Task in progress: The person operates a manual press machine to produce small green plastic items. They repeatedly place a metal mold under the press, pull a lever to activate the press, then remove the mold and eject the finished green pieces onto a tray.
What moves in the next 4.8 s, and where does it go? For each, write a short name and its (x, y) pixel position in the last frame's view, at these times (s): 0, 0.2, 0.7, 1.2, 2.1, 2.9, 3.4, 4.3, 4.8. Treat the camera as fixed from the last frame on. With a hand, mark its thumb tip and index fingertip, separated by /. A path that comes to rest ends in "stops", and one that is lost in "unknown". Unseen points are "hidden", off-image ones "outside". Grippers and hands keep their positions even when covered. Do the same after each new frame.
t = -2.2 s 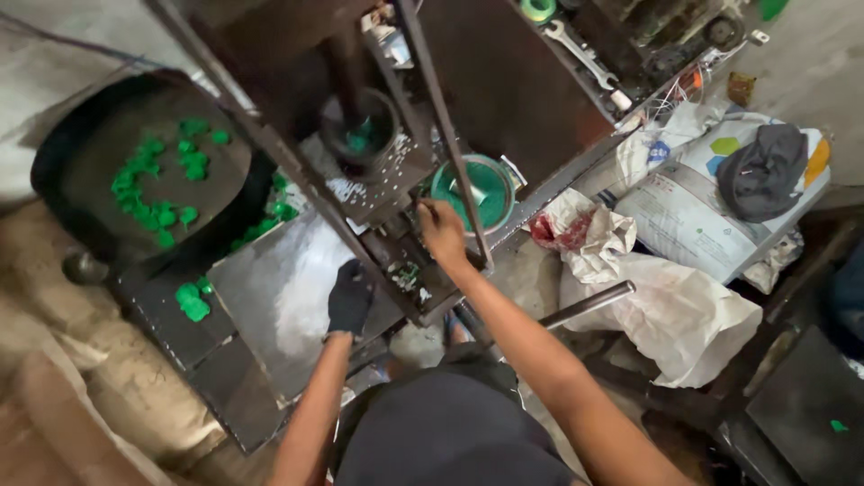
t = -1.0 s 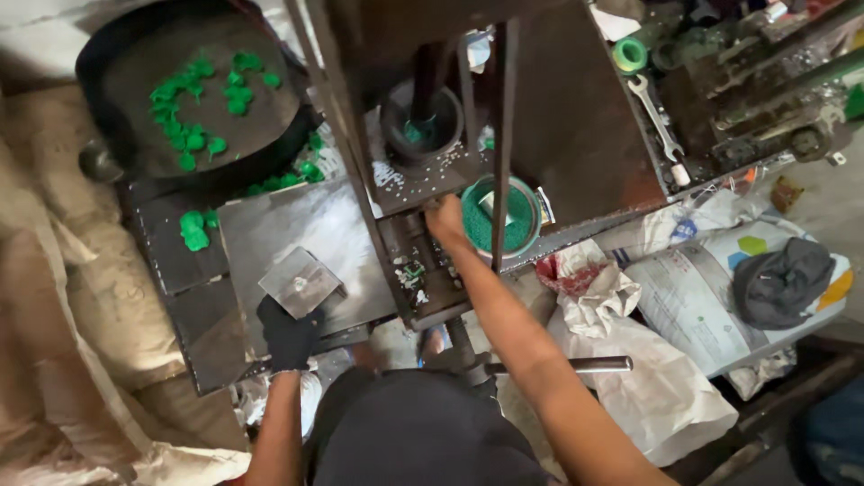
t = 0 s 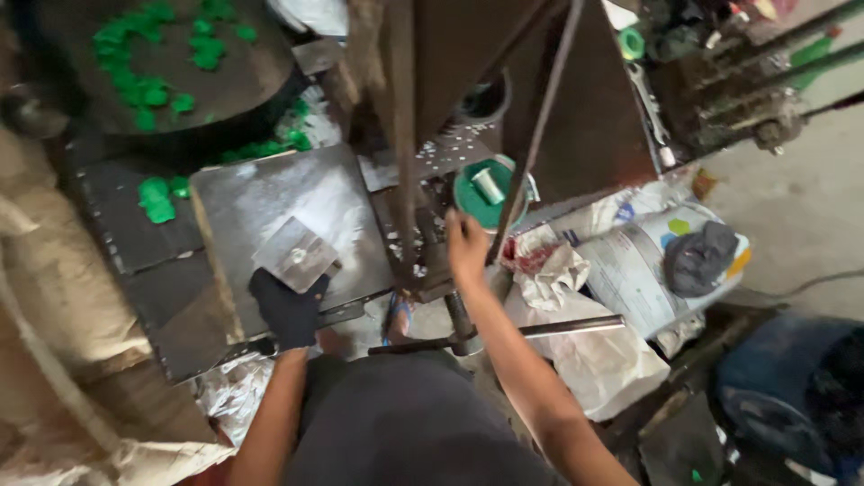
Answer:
metal mold half with guide pins: (277, 265) (258, 263) (283, 240) (275, 236) (282, 270) (268, 265) (274, 264) (272, 271) (268, 272)
metal mold cavity block: (302, 252) (284, 251) (300, 255) (294, 244) (301, 278) (287, 282) (334, 293) (327, 240) (327, 240)
small green plastic piece: hidden hidden hidden hidden hidden hidden (286, 284) (274, 290) (323, 316)
left hand: (329, 276)/(276, 263) (282, 280)/(252, 273) (254, 251)/(252, 250) (284, 267)/(259, 222) (298, 293)/(260, 256) (266, 231)/(250, 243) (264, 225)/(248, 241) (258, 230)/(246, 248) (258, 233)/(243, 248)
right hand: (453, 218)/(451, 219) (343, 308)/(348, 298) (294, 288)/(313, 216) (292, 300)/(312, 222) (288, 313)/(318, 249) (280, 311)/(301, 239) (328, 320)/(333, 254) (289, 297)/(294, 275) (331, 321)/(337, 301)

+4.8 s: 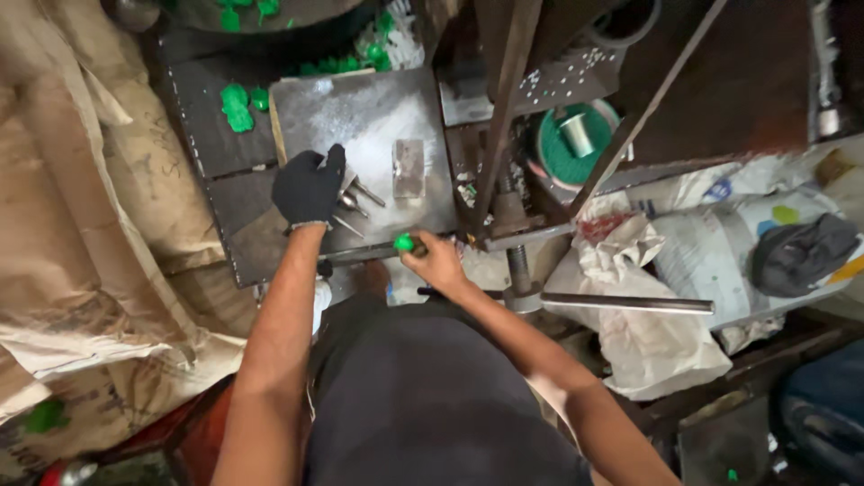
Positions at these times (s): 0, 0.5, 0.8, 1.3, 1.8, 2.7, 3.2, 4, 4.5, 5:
metal mold half with guide pins: (346, 193) (343, 187) (348, 192) (347, 187) (346, 182) (365, 182) (388, 149) (453, 104) (488, 115) (475, 118)
metal mold cavity block: (408, 169) (392, 163) (403, 173) (394, 205) (393, 208) (387, 196) (410, 158) (472, 100) (503, 114) (495, 118)
small green plastic piece: (405, 243) outside stops
left hand: (340, 150)/(323, 165) (316, 163)/(302, 167) (317, 170)/(308, 171) (317, 158)/(318, 143) (322, 149)/(326, 134) (364, 216)/(333, 170) (428, 182)/(356, 150) (457, 138)/(434, 95) (487, 132)/(476, 104) (318, 177)/(281, 158)
right hand: (400, 253)/(407, 234) (385, 175)/(386, 118) (406, 200)/(405, 134) (387, 238)/(400, 171) (384, 238)/(405, 171) (419, 237)/(427, 208) (526, 198)/(532, 189) (526, 200)/(528, 198) (535, 181)/(532, 181) (550, 91)/(551, 84)

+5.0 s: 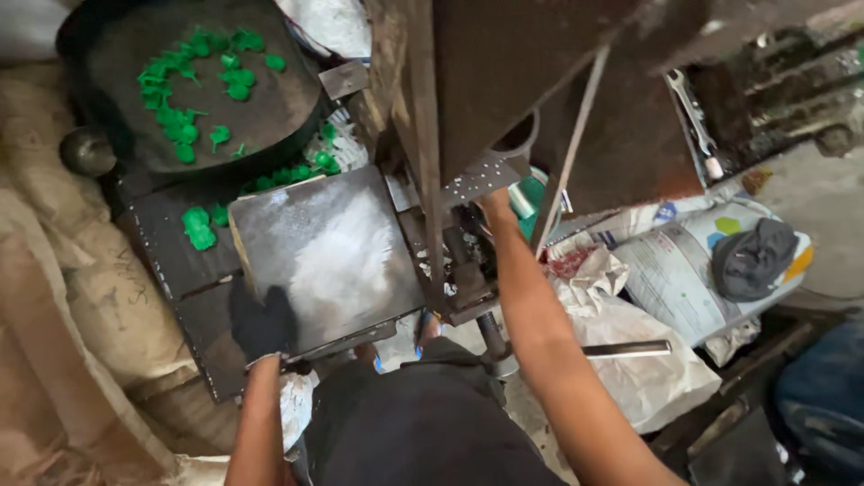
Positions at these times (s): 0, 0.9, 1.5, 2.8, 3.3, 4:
metal mold half with guide pins: (412, 198) (399, 199) hidden hidden (464, 221) (464, 221)
metal mold cavity block: (433, 199) (426, 200) hidden hidden (481, 213) (481, 213)
left hand: (273, 287)/(235, 275) (264, 309)/(245, 287) (273, 297)/(243, 282) (388, 235)/(394, 233) (358, 310)/(362, 305) (428, 395)/(407, 398)
right hand: (480, 168)/(480, 161) (476, 158)/(477, 155) (474, 180)/(475, 178) (500, 294)/(505, 285) (526, 322)/(508, 328) (683, 293)/(659, 293)

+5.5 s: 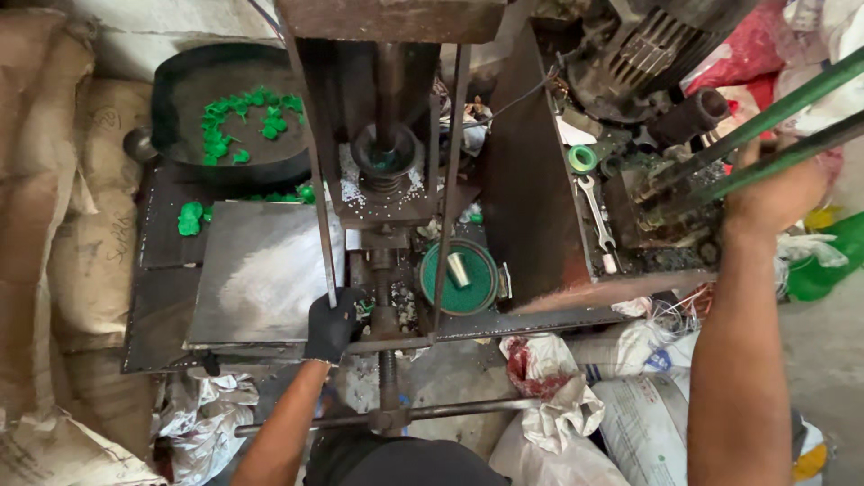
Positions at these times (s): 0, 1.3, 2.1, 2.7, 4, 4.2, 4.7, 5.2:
steel T-bar clamp screw handle: (389, 418) (389, 418) (389, 418) (389, 418) (391, 413) (396, 412) (404, 421) (415, 408)
press lever: (780, 182) (783, 193) (782, 202) (781, 198) hidden hidden hidden hidden
left hand: (353, 292)/(362, 297) (358, 294)/(365, 306) (359, 297)/(368, 301) (361, 298)/(369, 300) (295, 430)/(289, 426) (293, 427)/(288, 425) (304, 427)/(296, 425) (340, 411)/(339, 414)
right hand: (753, 154)/(761, 159) (780, 144)/(778, 147) (786, 146)/(766, 148) (769, 145)/(769, 149) unknown

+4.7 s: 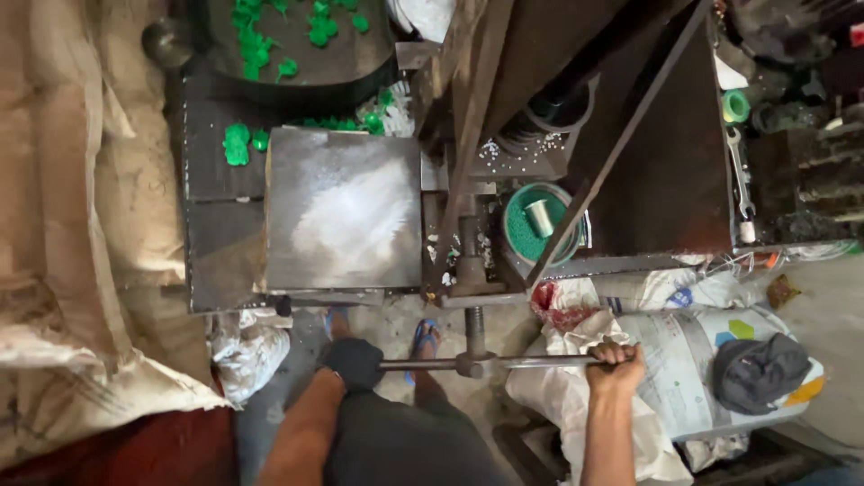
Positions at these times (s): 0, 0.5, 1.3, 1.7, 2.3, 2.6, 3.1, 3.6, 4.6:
metal mold half with guide pins: hidden hidden hidden hidden (381, 176) (313, 213) (303, 209) (326, 200) (315, 211)
metal mold cavity block: hidden hidden hidden hidden (400, 181) (335, 212) (320, 226) (336, 215) (332, 228)
left hand: (380, 370)/(370, 367) (405, 350)/(401, 351) (383, 257)/(387, 258) (451, 198)/(435, 178) (385, 220)/(368, 182) (334, 245)/(306, 211) (335, 182)/(308, 187) (334, 169)/(312, 181) (321, 175)/(311, 196)
right hand: (643, 337)/(631, 351) (433, 410)/(423, 415) (486, 244)/(480, 256) (492, 186)/(488, 190) (497, 191)/(496, 187) (413, 264)/(413, 255) (306, 254)/(351, 197) (316, 243)/(353, 192) (318, 257)/(352, 199)

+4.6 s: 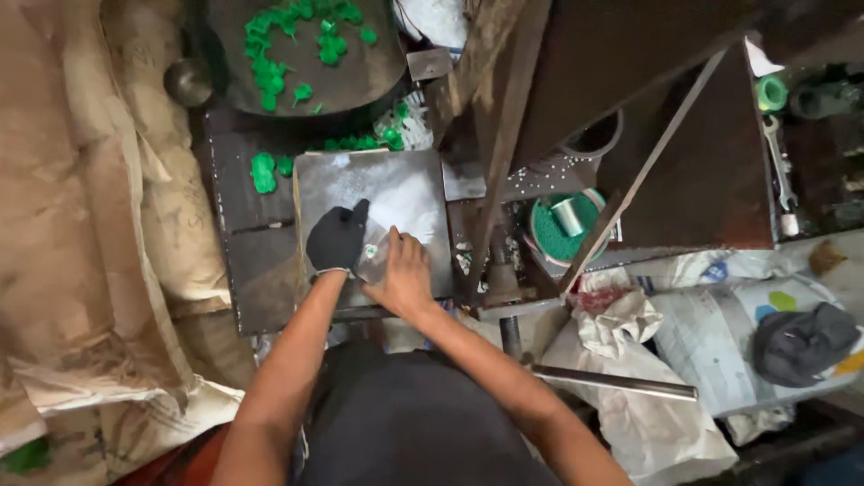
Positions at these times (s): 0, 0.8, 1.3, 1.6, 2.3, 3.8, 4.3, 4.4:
metal mold cavity block: (381, 258) (386, 240) (386, 260) (392, 264) (376, 251) (410, 234) stops
left hand: (362, 202)/(352, 222) (382, 256)/(355, 216) (389, 264)/(362, 224) (389, 273)/(366, 229) (377, 259)/(350, 219) (359, 210)/(340, 219) stops
right hand: (366, 284)/(396, 225) (374, 284)/(404, 225) (365, 281)/(400, 236) (365, 281)/(398, 236) (363, 292)/(396, 227) (395, 282)/(402, 266) (366, 280)/(377, 267) (369, 281)/(381, 269)

